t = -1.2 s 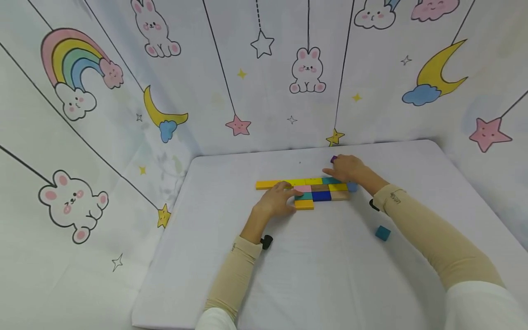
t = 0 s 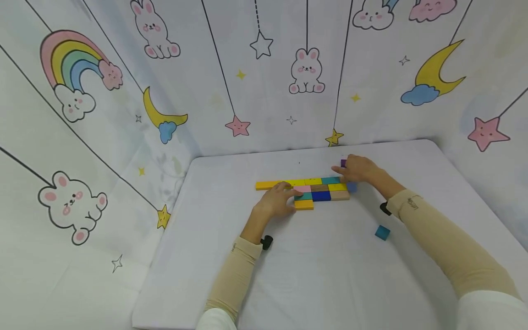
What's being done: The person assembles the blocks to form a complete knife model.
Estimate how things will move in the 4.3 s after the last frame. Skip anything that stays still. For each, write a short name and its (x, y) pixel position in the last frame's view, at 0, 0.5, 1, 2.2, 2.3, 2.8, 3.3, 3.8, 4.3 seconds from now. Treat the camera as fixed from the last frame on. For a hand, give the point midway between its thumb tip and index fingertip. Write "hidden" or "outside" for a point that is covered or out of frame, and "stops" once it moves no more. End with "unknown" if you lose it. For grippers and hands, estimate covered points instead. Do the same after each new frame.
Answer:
purple rectangular block: (345, 163) (351, 164) (356, 166) (364, 172) (365, 173) (367, 177) (368, 181) (365, 185) (363, 190)
right hand: (344, 171) (352, 172) (357, 175) (364, 183) (364, 184) (366, 186) (367, 192) (366, 196) (364, 200)

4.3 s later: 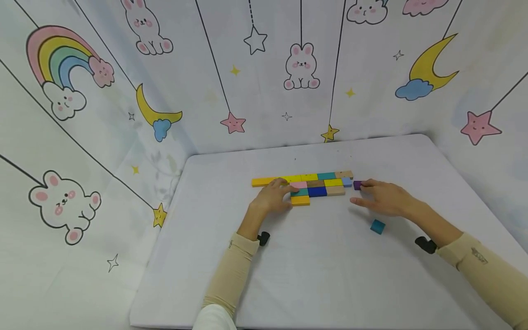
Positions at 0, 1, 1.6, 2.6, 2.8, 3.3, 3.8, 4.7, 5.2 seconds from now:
purple rectangular block: (359, 185) (356, 194) (349, 199) (333, 202) (329, 202) (322, 202) (317, 200) stops
right hand: (360, 196) (357, 206) (350, 213) (333, 216) (330, 216) (322, 215) (317, 213) stops

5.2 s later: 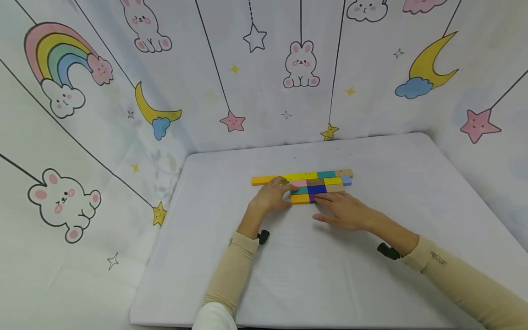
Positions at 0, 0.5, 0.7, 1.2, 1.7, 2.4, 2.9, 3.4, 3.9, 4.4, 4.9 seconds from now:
small teal square block: hidden hidden hidden hidden hidden (375, 222) (370, 221) (364, 220) (358, 216) (351, 213) (346, 209)
right hand: (317, 210) (328, 212) (335, 216) (348, 222) (361, 226) (371, 239) (369, 234) (365, 230) (362, 225) (355, 225) (347, 223)

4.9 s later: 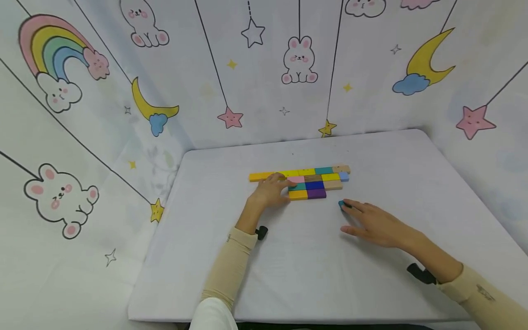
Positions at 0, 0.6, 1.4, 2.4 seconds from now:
small teal square block: (343, 204) (338, 200) (332, 195) (328, 192)
right hand: (344, 219) (339, 215) (334, 211) (329, 207)

